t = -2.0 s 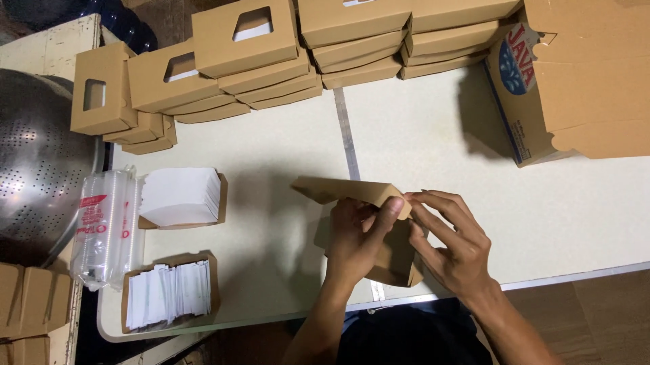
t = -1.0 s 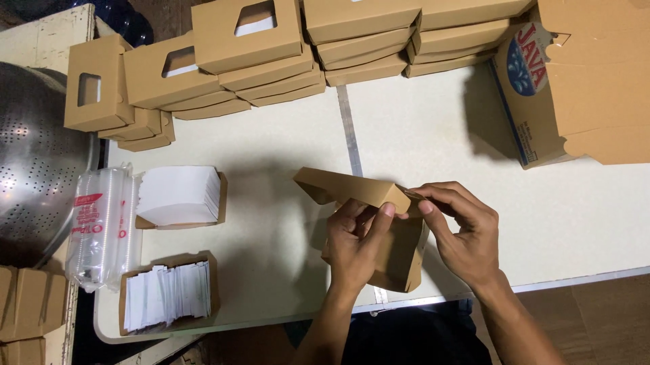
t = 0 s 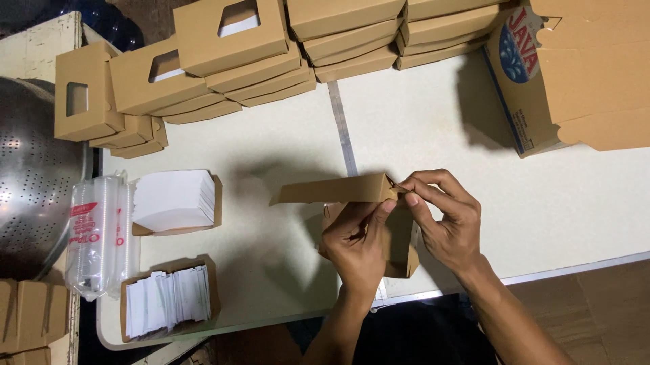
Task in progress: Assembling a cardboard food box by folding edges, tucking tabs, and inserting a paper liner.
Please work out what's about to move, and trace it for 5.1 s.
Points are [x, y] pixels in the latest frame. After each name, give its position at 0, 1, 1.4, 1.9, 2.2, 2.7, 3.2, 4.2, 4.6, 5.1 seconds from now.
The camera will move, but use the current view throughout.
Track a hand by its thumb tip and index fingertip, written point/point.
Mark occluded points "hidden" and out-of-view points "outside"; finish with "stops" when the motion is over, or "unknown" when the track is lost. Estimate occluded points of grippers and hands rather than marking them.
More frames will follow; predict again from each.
brown cardboard food box with window: [366, 215] [360, 224] [359, 223] [351, 228] [340, 227] [420, 224] [412, 243] [399, 190] [380, 186] [386, 182]
left hand: [394, 193]/[389, 202] [395, 201]/[387, 211] [370, 203]/[373, 217] [373, 188]/[372, 203] [382, 196]/[382, 206] [335, 267]/[344, 249] [421, 239]/[404, 201] [375, 209]/[363, 210] [362, 212]/[350, 229] [373, 216]/[372, 230]
right hand: [410, 190]/[400, 180] [394, 202]/[387, 198] [397, 200]/[392, 195] [381, 203]/[373, 200] [383, 195]/[379, 181] [440, 160]/[435, 145] [403, 178]/[397, 151] [406, 224]/[400, 212] [403, 220]/[403, 207] [409, 225]/[402, 223]

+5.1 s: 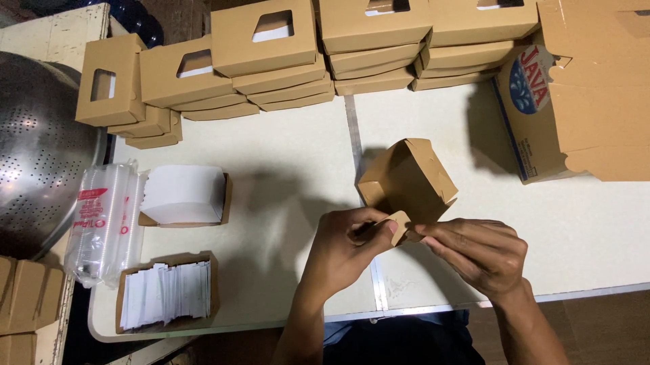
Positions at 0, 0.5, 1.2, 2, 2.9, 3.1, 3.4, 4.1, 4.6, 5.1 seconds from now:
brown cardboard food box with window: [406, 191] [414, 195] [384, 167] [372, 190] [370, 187] [367, 187] [367, 186] [363, 188] [365, 192] [358, 198]
left hand: [392, 222]/[388, 236] [398, 227]/[396, 246] [398, 219]/[398, 228] [415, 218]/[411, 225] [417, 227]/[414, 217] [416, 224]/[415, 215] [415, 222]/[416, 215] [410, 223]/[414, 212] [404, 221]/[407, 211] [412, 217]/[406, 221]
right hand: [425, 234]/[419, 231] [424, 245]/[418, 245] [427, 218]/[424, 199] [436, 224]/[435, 199] [430, 226]/[431, 223] [426, 224]/[430, 224] [419, 225]/[425, 221] [420, 233]/[421, 232] [416, 232]/[417, 225] [405, 237]/[418, 201]

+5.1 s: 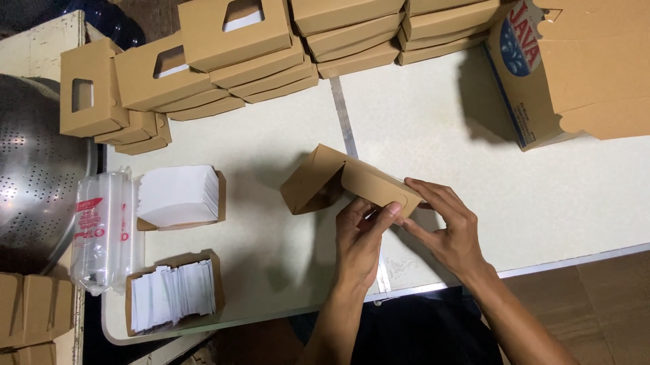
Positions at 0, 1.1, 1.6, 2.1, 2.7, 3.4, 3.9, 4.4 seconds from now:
brown cardboard food box with window: [345, 185] [366, 185] [360, 175] [358, 174] [360, 174] [365, 177] stops
white paper liner sheet: [174, 196] [174, 196] [174, 196] [176, 195] [180, 193] [328, 201] [356, 206] [355, 206]
left hand: [399, 199]/[394, 203] [325, 193]/[316, 187] [283, 215]/[270, 194] [140, 229]/[136, 225] [145, 220]/[144, 218] [281, 216]/[274, 218] [333, 211]/[316, 186] [189, 268]/[189, 276]
right hand: [398, 219]/[408, 181] [381, 147]/[386, 87] [391, 164]/[411, 182] [387, 164]/[410, 186] [389, 163]/[410, 185] [394, 166]/[403, 181] [397, 168]/[394, 171] [393, 171]/[408, 188]

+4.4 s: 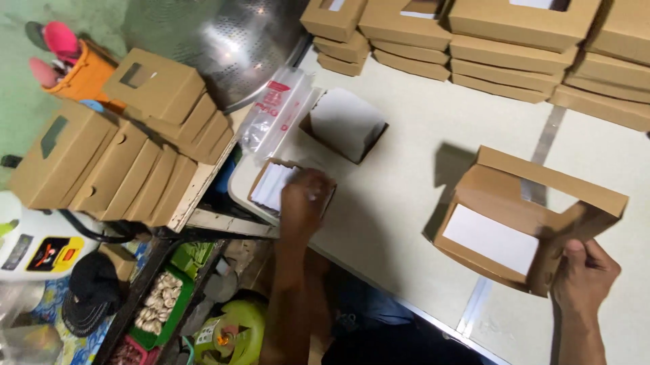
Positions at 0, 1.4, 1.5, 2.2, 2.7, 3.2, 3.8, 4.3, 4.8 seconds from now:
brown cardboard food box with window: [523, 221] [502, 219] [498, 220] [506, 237] [500, 247] [515, 229] [539, 202] [539, 197] [541, 196]
white paper liner sheet: [491, 239] [491, 239] [491, 239] [495, 241] [508, 243] [519, 221] hidden hidden hidden
left hand: [330, 185]/[326, 190] [462, 247]/[473, 252] [467, 244]/[478, 250] [448, 205]/[467, 180] [436, 232]/[465, 215] [466, 263]/[465, 217] [496, 244]/[484, 195] [487, 232]/[494, 187] [485, 231]/[489, 190]
right hand: [573, 238]/[568, 265] [552, 237]/[559, 226] [550, 239]/[557, 226] [565, 262]/[569, 250] [553, 269]/[571, 247] [620, 307]/[626, 290] [480, 248]/[495, 234] [488, 239]/[493, 228] [488, 236]/[493, 225]

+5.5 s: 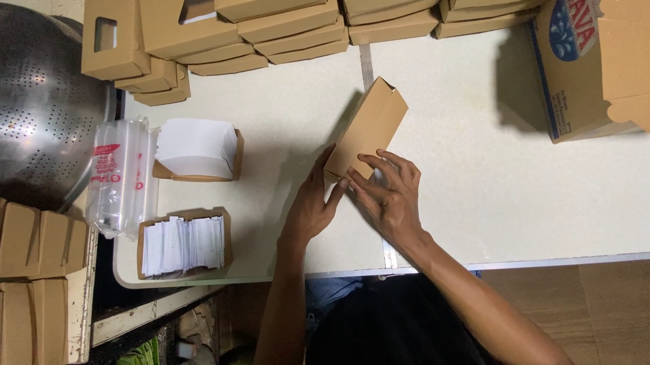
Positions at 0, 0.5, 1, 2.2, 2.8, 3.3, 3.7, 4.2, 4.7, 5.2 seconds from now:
brown cardboard food box with window: [367, 130] [363, 140] [371, 152] [384, 176] [382, 180] [382, 181] [383, 183] [387, 188] [378, 185] [376, 192]
left hand: [345, 181]/[331, 148] [357, 191]/[328, 155] [348, 191]/[335, 158] [391, 166]/[368, 133] [392, 166]/[375, 133] [391, 168]/[376, 140] [387, 168]/[374, 139] [395, 168]/[380, 139] [383, 169]/[370, 140] [371, 192]/[364, 149]
right hand: [351, 186]/[347, 176] [376, 178]/[385, 166] [420, 138]/[421, 120] [408, 151]/[407, 143] [407, 156]/[402, 148] [405, 158]/[405, 145] [408, 161]/[405, 148] [398, 169]/[395, 159] [397, 162]/[398, 151] [410, 156]/[417, 154]

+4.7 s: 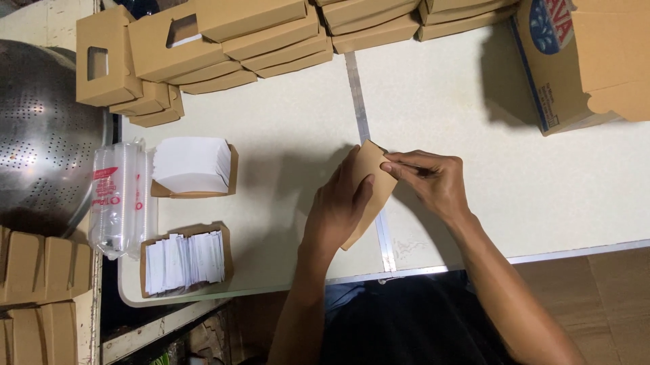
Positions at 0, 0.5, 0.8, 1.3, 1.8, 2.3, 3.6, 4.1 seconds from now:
brown cardboard food box with window: [366, 193] [363, 200] [362, 199] [359, 191] [358, 198] [376, 187] [360, 160] [355, 165]
left hand: [369, 177]/[356, 148] [359, 200]/[349, 158] [355, 231]/[335, 183] [366, 239]/[340, 184] [348, 242]/[345, 193] [352, 210]/[340, 170] [322, 177]/[303, 152] [313, 193]/[309, 173]
right hand: [383, 168]/[383, 158] [397, 161]/[404, 159] [396, 198]/[391, 198] [364, 224]/[359, 220] [377, 212]/[395, 187] [390, 200]/[392, 159] [401, 146]/[403, 138] [410, 152]/[406, 134]

